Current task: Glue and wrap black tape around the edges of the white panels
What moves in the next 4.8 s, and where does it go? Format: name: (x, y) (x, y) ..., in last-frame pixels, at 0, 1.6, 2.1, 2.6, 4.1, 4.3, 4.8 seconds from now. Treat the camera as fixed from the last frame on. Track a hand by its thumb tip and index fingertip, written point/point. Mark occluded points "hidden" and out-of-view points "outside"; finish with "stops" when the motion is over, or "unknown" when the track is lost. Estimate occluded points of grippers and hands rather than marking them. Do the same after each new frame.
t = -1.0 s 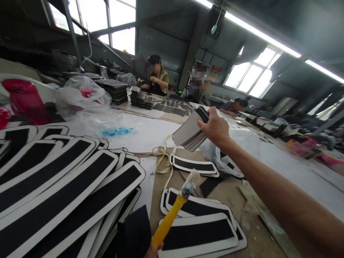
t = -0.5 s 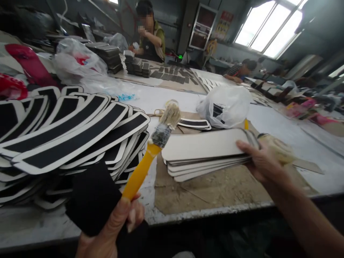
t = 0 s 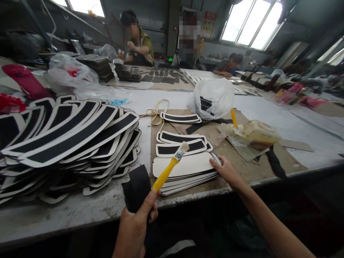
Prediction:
yellow-handled glue brush: (170, 168) (247, 118) (268, 122) (225, 155) (215, 178) (197, 188) (229, 171)
bundle of black tape strips: (137, 188) hidden hidden hidden (141, 176) stops
white panel: (184, 166) (186, 173) stops
right hand: (211, 160)/(213, 157) (241, 120)/(242, 121) (263, 121)/(260, 124) (226, 148)/(224, 150) (211, 177)/(207, 172) (193, 186)/(188, 184) (223, 170)/(221, 166)

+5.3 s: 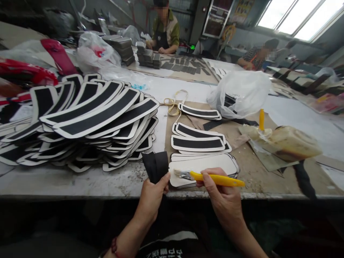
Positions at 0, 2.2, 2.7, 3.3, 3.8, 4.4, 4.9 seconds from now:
yellow-handled glue brush: (210, 178) hidden hidden (185, 161) (182, 162) (225, 162) (230, 160)
bundle of black tape strips: (155, 166) hidden (150, 172) (153, 165) stops

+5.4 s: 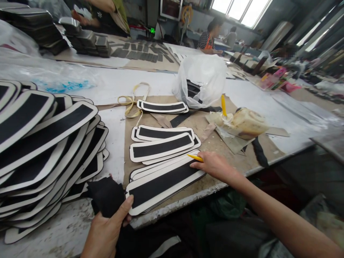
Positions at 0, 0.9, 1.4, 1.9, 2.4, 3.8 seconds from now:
yellow-handled glue brush: (197, 158) (219, 168) (221, 174) (216, 154) (210, 126) (222, 162)
bundle of black tape strips: (102, 201) (93, 210) (77, 227) (85, 201) (97, 181) (108, 189)
white panel: (166, 183) (167, 186) (165, 193) (167, 174) (166, 139) (166, 139)
black tape strip: (166, 183) (168, 183) (166, 189) (167, 173) (166, 139) (166, 139)
right hand: (192, 164)/(198, 164) (201, 169)/(213, 178) (202, 176)/(214, 184) (200, 158)/(210, 169) (201, 126)/(205, 133) (212, 158)/(211, 159)

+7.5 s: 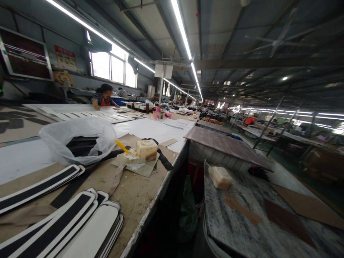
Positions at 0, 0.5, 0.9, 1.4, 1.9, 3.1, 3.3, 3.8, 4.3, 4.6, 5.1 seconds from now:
yellow-handled glue brush: hidden hidden (86, 228) outside outside (94, 219) (95, 218) (99, 216) stops

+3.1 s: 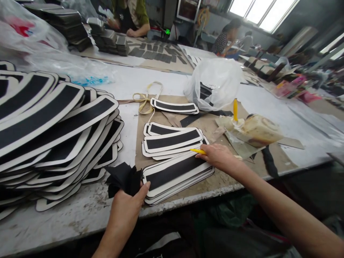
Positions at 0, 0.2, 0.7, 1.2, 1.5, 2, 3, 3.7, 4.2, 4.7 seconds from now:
yellow-handled glue brush: (200, 152) (200, 151) (202, 152) (201, 152) (202, 152) (201, 152) (207, 149) (225, 158) (230, 168) (234, 174)
bundle of black tape strips: (125, 179) (125, 179) (125, 180) (126, 181) (127, 179) (129, 173) (123, 186) (88, 200) (86, 205) (88, 201)
white panel: (177, 172) (177, 172) (177, 172) (177, 172) (177, 172) (177, 172) (179, 172) (168, 179) (169, 183) (170, 183)
black tape strip: (177, 172) (177, 172) (177, 172) (180, 169) (180, 168) (178, 169) (178, 168) (169, 171) (170, 175) (171, 176)
left hand: (149, 182)/(144, 187) (149, 182)/(143, 189) (152, 181)/(145, 188) (152, 182)/(145, 189) (153, 180)/(147, 184) (154, 180)/(145, 180) (150, 183)/(142, 185) (128, 195)/(118, 191) (127, 198)/(115, 195) (123, 199)/(114, 193)
right hand: (197, 155)/(203, 153) (197, 155)/(202, 153) (198, 156)/(203, 155) (199, 157)/(206, 157) (198, 157)/(206, 157) (198, 157)/(205, 157) (202, 154)/(206, 155) (212, 157)/(216, 166) (214, 166)/(221, 177) (217, 168)/(224, 174)

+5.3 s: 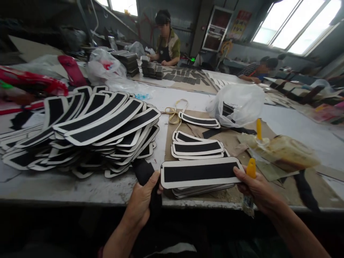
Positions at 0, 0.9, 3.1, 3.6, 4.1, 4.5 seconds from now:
yellow-handled glue brush: (250, 181) (245, 164) (279, 148) (271, 129) (298, 141) (213, 172)
bundle of black tape strips: (145, 173) (151, 166) hidden hidden (162, 165) (161, 168)
white panel: (202, 173) (196, 169) (195, 143) stops
black tape strip: (202, 173) (195, 170) (195, 143) stops
left hand: (162, 172)/(160, 181) (170, 167)/(163, 166) unknown
right hand: (233, 168)/(239, 177) (232, 159)/(229, 168) (272, 145)/(270, 147) (266, 130)/(268, 133) (290, 138)/(288, 146) (215, 166)/(213, 168)

